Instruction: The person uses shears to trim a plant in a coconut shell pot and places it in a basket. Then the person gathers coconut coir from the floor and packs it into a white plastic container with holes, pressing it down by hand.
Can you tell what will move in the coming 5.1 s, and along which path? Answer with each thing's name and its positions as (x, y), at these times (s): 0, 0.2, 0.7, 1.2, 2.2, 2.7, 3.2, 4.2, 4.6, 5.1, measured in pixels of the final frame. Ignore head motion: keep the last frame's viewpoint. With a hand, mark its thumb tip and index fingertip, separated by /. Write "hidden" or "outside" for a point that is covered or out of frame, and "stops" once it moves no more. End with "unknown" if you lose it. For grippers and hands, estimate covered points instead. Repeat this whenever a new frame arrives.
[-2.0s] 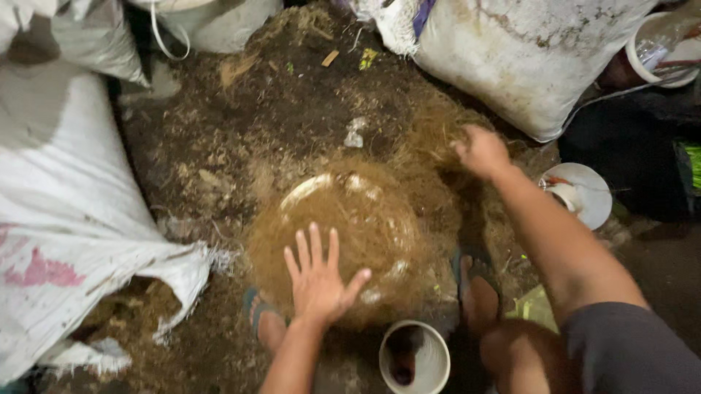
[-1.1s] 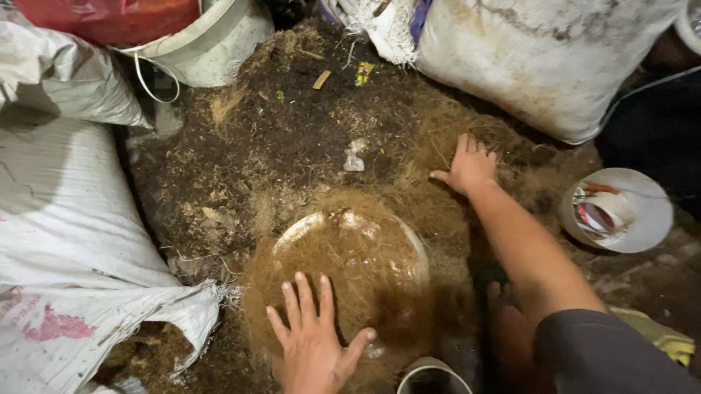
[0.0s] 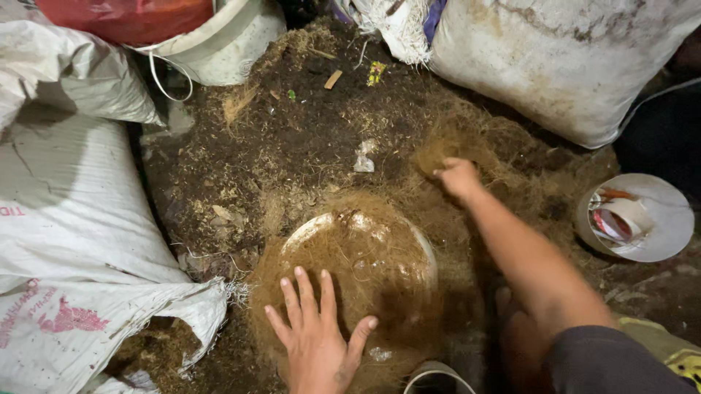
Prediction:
clump of brown coconut coir: (451, 151) (468, 159) (547, 191) (427, 285) (366, 303) (399, 305) (397, 297) (377, 312) (401, 285) (423, 264)
left hand: (371, 315)/(320, 273) (378, 313)/(323, 270) (394, 325)/(356, 269) (378, 302)/(372, 264) (377, 347)/(366, 284) (394, 360)/(375, 297) (357, 307)/(355, 301) (339, 319)/(345, 298) (358, 330)/(324, 278) (304, 326)/(304, 298)
right hand: (439, 174)/(441, 164) (476, 148)/(467, 138) (654, 88)/(615, 62) (518, 264)/(487, 236) (425, 297)/(421, 266) (411, 278)/(399, 265) (392, 287)/(400, 280) (390, 337)/(375, 305) (405, 276)/(394, 252) (450, 238)/(419, 221)

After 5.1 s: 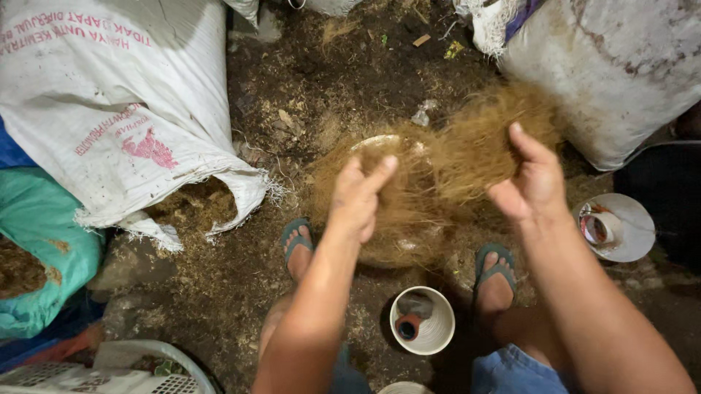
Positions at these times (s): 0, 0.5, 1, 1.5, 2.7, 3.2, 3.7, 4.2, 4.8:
clump of brown coconut coir: (491, 140) (548, 119) (549, 120) (473, 157) (460, 127) (387, 161) (372, 171) stops
left hand: (391, 157)/(386, 147) (410, 203)/(414, 195) (423, 228)/(414, 227) (404, 159)/(410, 158) (419, 134)/(443, 97) (368, 137)/(360, 112) (339, 136)/(339, 109) (363, 157)/(344, 128) (403, 193)/(385, 159)
right hand: (519, 124)/(495, 112) (589, 99)/(567, 84) (558, 108)/(546, 106) (458, 180)/(447, 166) (580, 62)/(510, 47) (408, 129)/(401, 119) (406, 133)/(406, 128) (377, 162)/(371, 145) (357, 150)/(349, 146)

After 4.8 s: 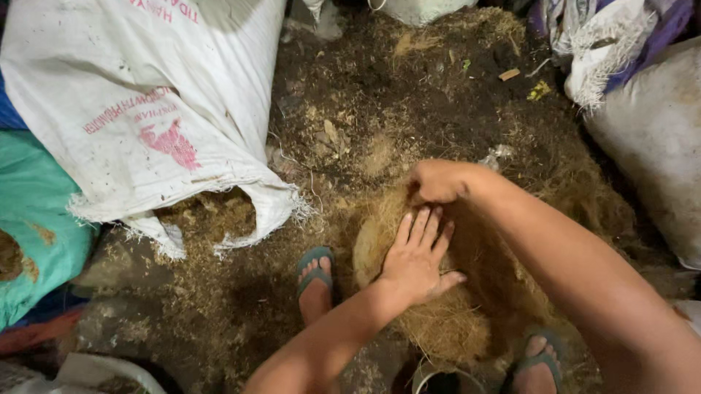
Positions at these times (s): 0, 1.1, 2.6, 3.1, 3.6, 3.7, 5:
clump of brown coconut coir: hidden hidden (590, 220) (594, 226) outside (683, 237) (556, 258)
left hand: (464, 278)/(447, 227) (454, 236)/(428, 191) (493, 276)/(481, 205) (501, 260)/(471, 191) (562, 293)/(530, 212) (566, 299)/(539, 219) (449, 239)/(453, 215)
right hand: (414, 207)/(402, 197) (438, 194)/(445, 189) (527, 259)/(563, 231) (630, 247)/(624, 237) outside outside (632, 259)/(622, 230)

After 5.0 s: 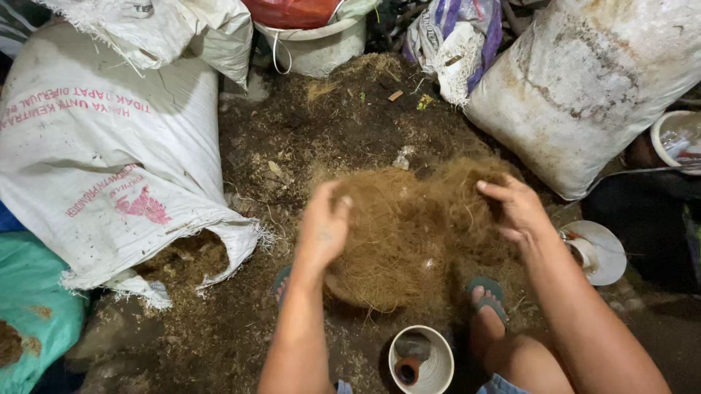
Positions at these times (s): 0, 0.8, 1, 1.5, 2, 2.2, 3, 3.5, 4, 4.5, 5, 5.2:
clump of brown coconut coir: (449, 206) (394, 212) (397, 212) (400, 215) (404, 223) (398, 244) (394, 182) (384, 188) (374, 188) (378, 190) hidden hidden
left hand: (350, 198)/(352, 184) (382, 196)/(369, 192) (391, 203)/(377, 197) (384, 207)/(355, 186) (389, 218)/(380, 200) (415, 239)/(403, 229) (370, 173)/(351, 169) (378, 193)/(373, 180) (372, 206)/(366, 188) (381, 218)/(381, 198) (396, 224)/(385, 190) (396, 220)/(384, 188)
right hand: (480, 186)/(474, 171) (418, 198)/(408, 189) (417, 197)/(409, 187) (424, 191)/(414, 185) (417, 209)/(414, 197) (423, 240)/(415, 221) (414, 167)/(414, 163) (401, 186)/(404, 192) (390, 183)/(387, 176) (389, 169)/(384, 162) (419, 138)/(409, 136) (460, 111)/(452, 101)

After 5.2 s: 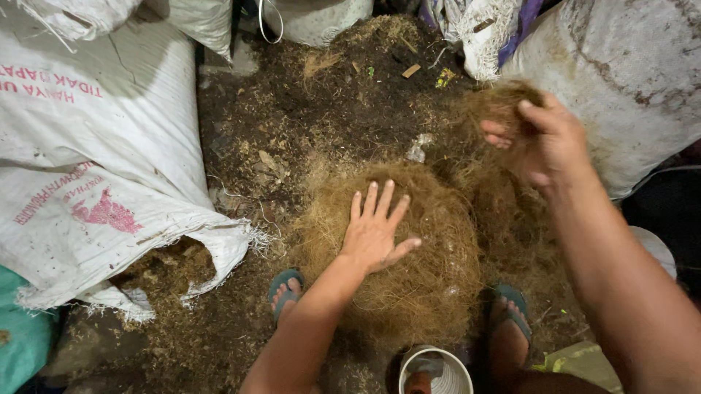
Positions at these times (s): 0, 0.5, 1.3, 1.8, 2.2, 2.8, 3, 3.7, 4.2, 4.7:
clump of brown coconut coir: hidden hidden hidden hidden hidden hidden hidden (511, 186) (508, 180) (533, 163)
left hand: (420, 237)/(403, 194) (412, 227)/(400, 200) (442, 257)/(420, 205) (441, 261)/(422, 207) (437, 251)/(415, 201) (412, 230)/(374, 182) (428, 230)/(386, 183) (448, 226)/(405, 180) (417, 233)/(370, 190) (424, 232)/(382, 191)
right hand: (516, 103)/(503, 87) (440, 207)/(459, 192) (423, 187)/(430, 187) (362, 201)/(364, 191) (374, 184)/(379, 160) (424, 202)/(436, 194) (431, 188)/(444, 168) (523, 196)/(534, 191) (511, 195)/(546, 181) (548, 166)/(551, 166)

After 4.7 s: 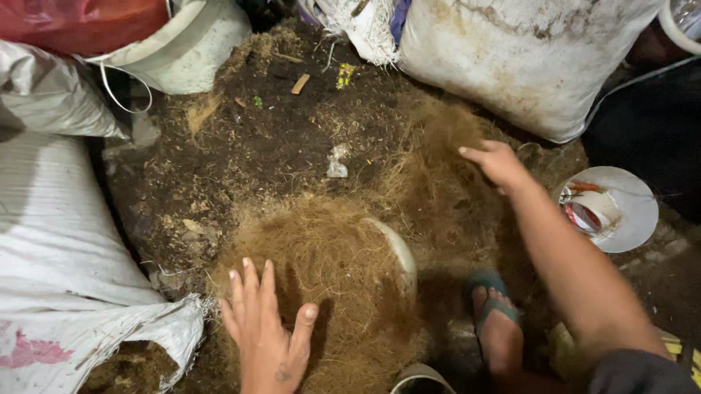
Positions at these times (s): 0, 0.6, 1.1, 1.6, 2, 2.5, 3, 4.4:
clump of brown coconut coir: (447, 153) (442, 168) (335, 326) (357, 313) (377, 295) (382, 297) (490, 283) (341, 332)
left hand: (310, 302)/(264, 263) (338, 303)/(331, 276) (329, 344)/(343, 335) (356, 339)/(360, 315) (348, 316)/(351, 290) (334, 306)/(358, 302) (303, 291)/(325, 294) (332, 341)/(323, 311)
right hand: (461, 154)/(469, 149) (489, 168)/(465, 178) (395, 311)/(369, 321) (389, 309)/(382, 295) (409, 281)/(400, 273) (392, 304)/(380, 275) (599, 188)/(591, 185) (375, 282)/(366, 284)

